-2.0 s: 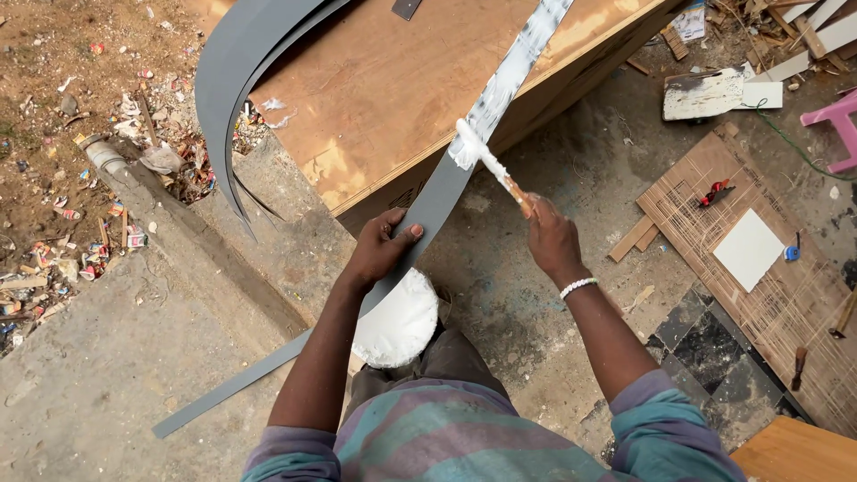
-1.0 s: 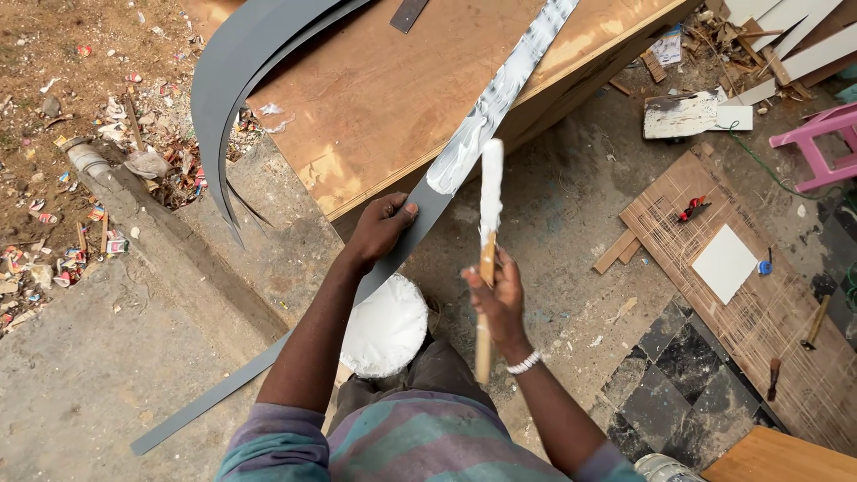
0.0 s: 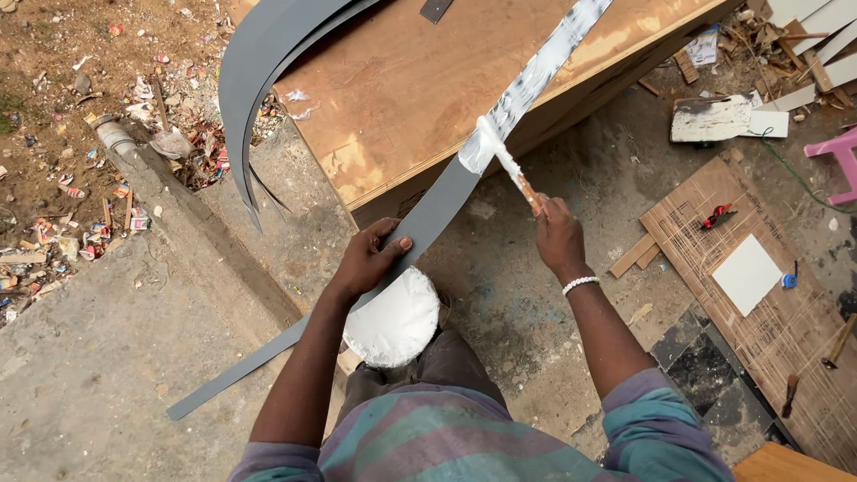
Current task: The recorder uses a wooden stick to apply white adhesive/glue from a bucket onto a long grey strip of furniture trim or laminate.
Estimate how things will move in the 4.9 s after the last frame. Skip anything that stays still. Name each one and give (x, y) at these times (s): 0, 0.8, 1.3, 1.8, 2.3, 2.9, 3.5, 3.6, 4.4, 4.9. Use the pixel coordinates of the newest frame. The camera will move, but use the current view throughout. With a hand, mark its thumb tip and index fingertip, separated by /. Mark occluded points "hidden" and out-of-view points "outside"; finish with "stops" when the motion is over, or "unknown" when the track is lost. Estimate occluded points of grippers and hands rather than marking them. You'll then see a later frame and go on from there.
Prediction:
long grey glue-coated trim strip: (445, 198) (433, 207) (439, 199) (458, 179) (453, 184) (449, 184) (442, 189) (441, 190) (430, 199) (428, 196)
wooden glue stick: (533, 201) (490, 244) (551, 197) (507, 252) (497, 277) (471, 210) (530, 194) (516, 211) (484, 248) (519, 220)
left hand: (409, 242)/(405, 229) (410, 232)/(406, 224) (416, 225)/(409, 220) (428, 215)/(421, 211) (421, 204)/(423, 197) (404, 238)/(403, 239) (402, 234)/(397, 226) (402, 234)/(397, 226) (403, 227)/(399, 225) (400, 224)/(396, 223)
right hand: (540, 209)/(541, 196) (493, 264)/(498, 238) (560, 218)/(562, 206) (510, 257)/(510, 242) (495, 288)/(502, 265) (448, 198)/(469, 191) (532, 203)/(535, 189) (519, 217)/(521, 202) (488, 266)/(492, 255) (518, 226)/(523, 214)

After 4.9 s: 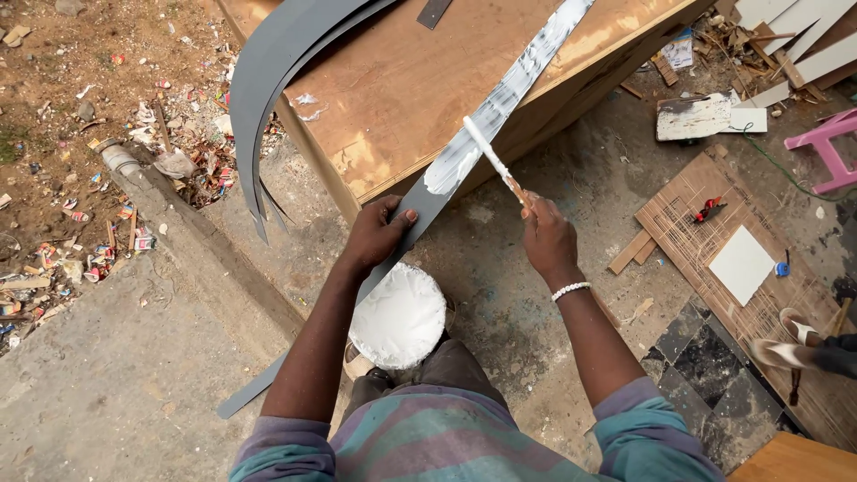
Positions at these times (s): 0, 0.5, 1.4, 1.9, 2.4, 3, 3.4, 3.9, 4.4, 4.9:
long grey glue-coated trim strip: (439, 185) (438, 190) (451, 179) (461, 207) (456, 225) (426, 227) (443, 223) (448, 218) (455, 216) (457, 211)
wooden glue stick: (528, 205) (488, 232) (451, 241) (472, 252) (503, 257) (471, 334) (537, 240) (516, 268) (538, 239) (520, 254)
left hand: (414, 212)/(409, 213) (403, 214)/(409, 207) (376, 249)/(373, 252) (365, 311)/(367, 325) (381, 310)/(379, 310) (388, 279)/(386, 271) (406, 279)/(402, 267) (417, 276)/(411, 257) stops
right hand: (527, 211)/(531, 199) (485, 251)/(488, 234) (423, 228)/(454, 221) (452, 249)/(463, 245) (499, 257)/(498, 242) (471, 339)/(477, 316) (537, 249)/(540, 229) (519, 274)/(514, 255) (536, 244)/(535, 224) (521, 268)/(519, 246)

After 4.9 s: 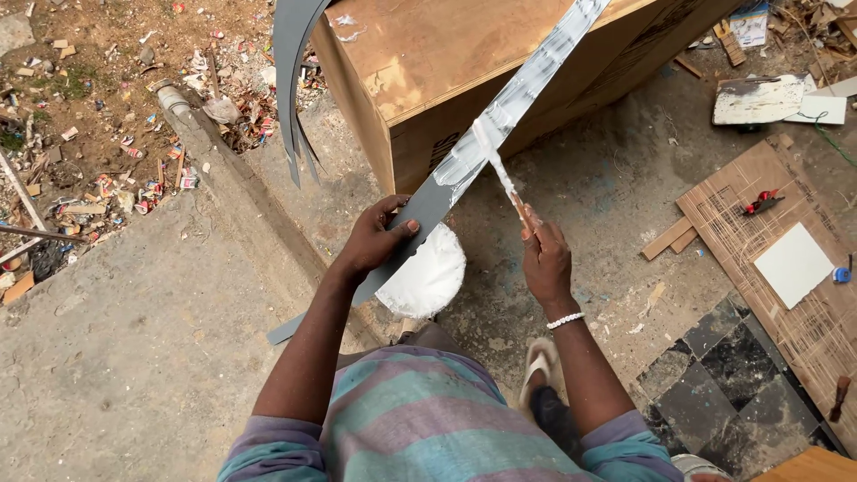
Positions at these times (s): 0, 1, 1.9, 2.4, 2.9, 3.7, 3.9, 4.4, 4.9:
long grey glue-coated trim strip: (462, 166) (450, 185) (468, 154) (456, 197) (435, 226) (491, 230) (491, 228) (467, 253) (445, 259)
wooden glue stick: (525, 218) (518, 235) (487, 245) (452, 238) (471, 279) (577, 286) (525, 317) (529, 324) (463, 368)
left hand: (417, 225)/(411, 205) (415, 231)/(411, 212) (415, 218)/(418, 201) (367, 267)/(374, 262) (348, 284)/(358, 274) (405, 291)/(414, 286) (409, 292)/(419, 286) (386, 314)/(396, 309) (330, 305)/(325, 311)
right hand: (524, 232)/(525, 211) (521, 239)/(516, 219) (480, 265)/(484, 237) (430, 239)/(465, 223) (465, 298)/(479, 278) (574, 293)/(585, 276) (529, 332)/(535, 308) (522, 349)/(537, 324) (463, 376)/(469, 354)

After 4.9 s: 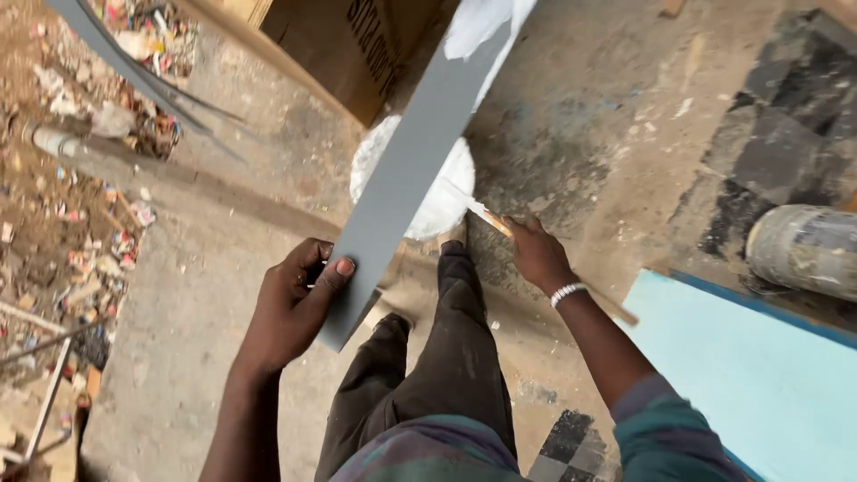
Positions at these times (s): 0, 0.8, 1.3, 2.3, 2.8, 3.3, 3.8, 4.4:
long grey glue-coated trim strip: (428, 134) (420, 169) (400, 166) (500, 43) (521, 33) (528, 35) outside (546, 9)
wooden glue stick: (512, 233) (493, 261) (466, 268) (598, 10) (639, 103) (632, 125) outside (605, 56)
left hand: (349, 261)/(349, 271) (324, 310)/(326, 306) (351, 256)/(354, 256) (431, 207)/(435, 189) (472, 195)/(476, 173) (488, 187)/(487, 164) (490, 186)/(491, 167) (493, 175)/(493, 155)
right hand: (517, 240)/(509, 217) (428, 231)/(432, 224) (459, 274)/(458, 255) (595, 32)/outside (623, 108)/(623, 55) (647, 121)/(618, 113) outside (608, 54)/(588, 34)

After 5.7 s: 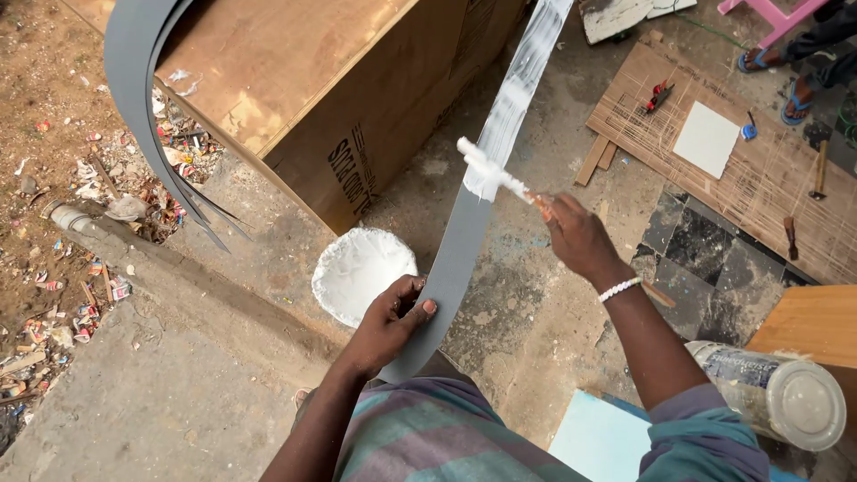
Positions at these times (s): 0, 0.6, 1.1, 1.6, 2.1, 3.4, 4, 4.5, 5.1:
long grey glue-coated trim strip: (479, 190) (482, 214) (473, 224) (467, 232) (456, 237) (436, 236) (446, 203) (432, 238) (421, 243)
wooden glue stick: (552, 212) (527, 261) (567, 251) (520, 273) (511, 338) (494, 268) (567, 168) (508, 265) (492, 250)
left hand: (434, 304)/(434, 298) (438, 318)/(438, 310) (422, 334)/(422, 331) (423, 331)/(425, 330) (408, 321)/(418, 317) (395, 322)/(406, 314) (387, 327)/(395, 326) (388, 335)/(396, 327) (370, 342)/(379, 338)
right hand: (548, 215)/(548, 203) (526, 271)/(527, 241) (569, 260)/(566, 238) (519, 275)/(514, 255) (509, 341)/(506, 311) (495, 280)/(496, 249) (561, 176)/(560, 152) (503, 265)/(503, 251) (489, 259)/(488, 232)

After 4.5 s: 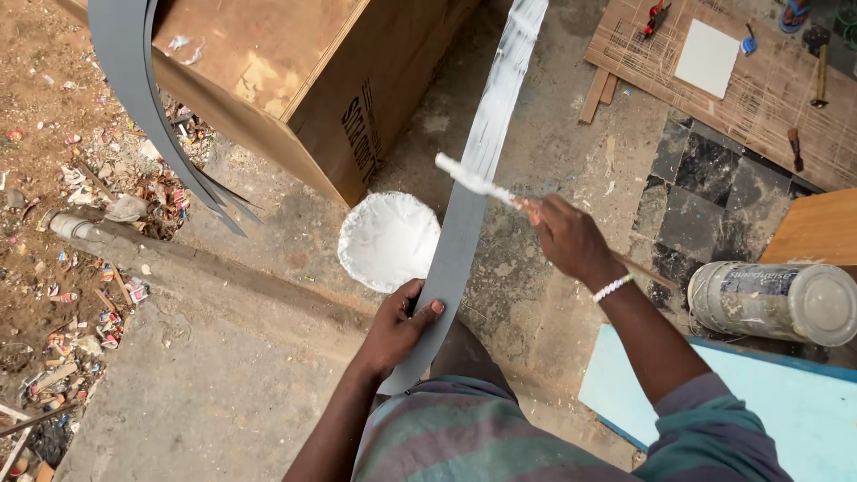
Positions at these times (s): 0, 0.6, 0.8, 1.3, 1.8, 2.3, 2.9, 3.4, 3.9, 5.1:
long grey glue-coated trim strip: (469, 198) (461, 205) (451, 203) (467, 204) (456, 213) (449, 217) (459, 216) (444, 231) (438, 240) (444, 257)
wooden glue stick: (542, 216) (527, 202) (536, 289) (567, 179) (524, 282) (545, 302) (570, 153) (507, 311) (522, 316) (516, 253)
left hand: (440, 302)/(444, 294) (425, 312)/(431, 307) (420, 307)/(424, 308) (421, 310)/(426, 318) (414, 313)/(421, 314) (414, 304)/(423, 302) (414, 331)/(418, 332) (405, 332)/(408, 338) stops
right hand: (538, 216)/(535, 203) (524, 213)/(521, 185) (534, 289)/(526, 259) (559, 182)/(560, 164) (522, 280)/(511, 256) (544, 304)/(533, 274) (559, 158)/(558, 140) (503, 311)/(489, 286) (518, 320)/(511, 289) (514, 263)/(512, 239)

